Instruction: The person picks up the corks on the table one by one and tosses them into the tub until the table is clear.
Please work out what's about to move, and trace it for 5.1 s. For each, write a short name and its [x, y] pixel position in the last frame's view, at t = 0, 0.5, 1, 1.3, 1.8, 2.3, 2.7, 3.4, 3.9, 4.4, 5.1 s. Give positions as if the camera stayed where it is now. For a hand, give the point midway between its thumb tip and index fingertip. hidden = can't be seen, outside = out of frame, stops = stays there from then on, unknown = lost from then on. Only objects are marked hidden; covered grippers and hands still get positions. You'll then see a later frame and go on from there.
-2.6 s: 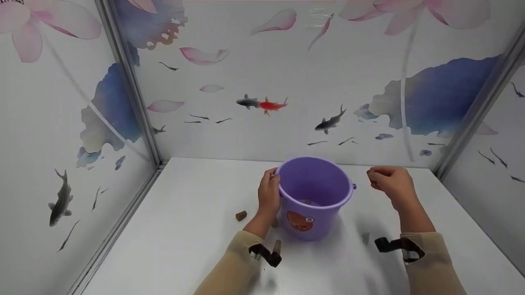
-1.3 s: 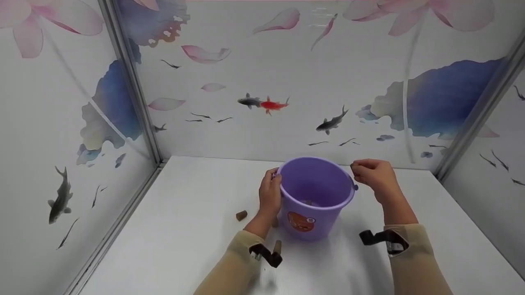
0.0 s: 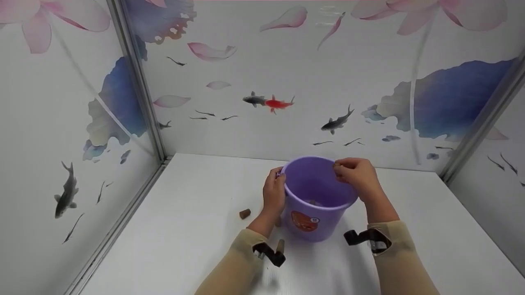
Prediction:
left hand: [288, 172] [288, 171] [288, 171] [288, 171] [288, 171] [288, 172] [288, 171] [288, 171] [287, 170] [271, 170] [261, 196]
right hand: [337, 166] [336, 169] [339, 167] [345, 167] [368, 171] [373, 180] [365, 176] [356, 173] [354, 173] [352, 177] [352, 179]

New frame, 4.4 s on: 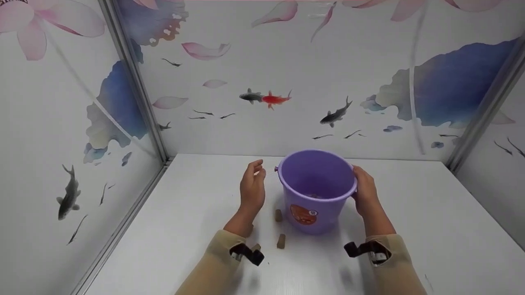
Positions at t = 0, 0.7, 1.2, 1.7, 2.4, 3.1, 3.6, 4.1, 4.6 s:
brown cork: [245, 209] [245, 209] [245, 209] [245, 209] [244, 207] [242, 207] [242, 207] [240, 205] [247, 196]
left hand: [268, 165] [260, 191] [258, 203] [257, 208] [250, 210] [249, 210] [249, 210] [249, 207] [258, 197]

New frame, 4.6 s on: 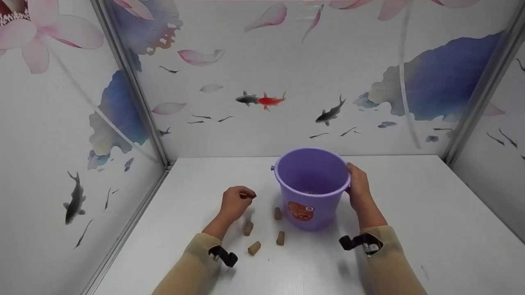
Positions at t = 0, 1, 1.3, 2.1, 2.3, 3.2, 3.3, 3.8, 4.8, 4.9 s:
brown cork: [246, 196] [259, 174] [262, 169] [264, 156] [267, 156] [288, 154] [292, 153] [303, 150] [310, 154] [313, 168]
left hand: [257, 197] [270, 176] [271, 172] [273, 159] [276, 159] [297, 157] [301, 157] [311, 155] [317, 157] [317, 157]

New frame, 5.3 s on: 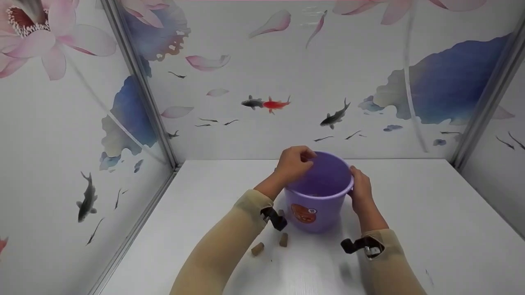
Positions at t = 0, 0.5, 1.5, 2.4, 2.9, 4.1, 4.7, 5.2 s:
left hand: [316, 161] [312, 161] [278, 179] [257, 204] [261, 216] [260, 223] [260, 226] [260, 228]

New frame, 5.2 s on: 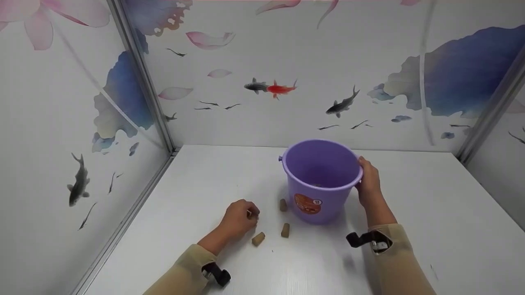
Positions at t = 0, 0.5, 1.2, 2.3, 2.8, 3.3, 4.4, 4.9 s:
brown cork: [253, 216] [252, 215] [253, 216] [251, 207] [251, 198] [256, 190] [264, 165] [272, 158]
left hand: [261, 217] [261, 217] [261, 217] [261, 210] [261, 200] [265, 192] [274, 167] [282, 160]

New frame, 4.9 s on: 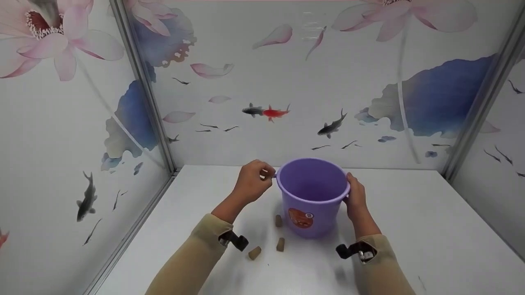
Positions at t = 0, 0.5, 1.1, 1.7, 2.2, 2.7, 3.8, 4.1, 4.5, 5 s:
brown cork: [267, 174] [271, 168] [281, 161] [291, 159] [298, 154] [306, 157] [314, 159] hidden hidden hidden
left hand: [276, 176] [281, 171] [289, 164] [299, 162] [308, 157] [315, 160] [322, 162] [319, 163] [314, 166] [309, 181]

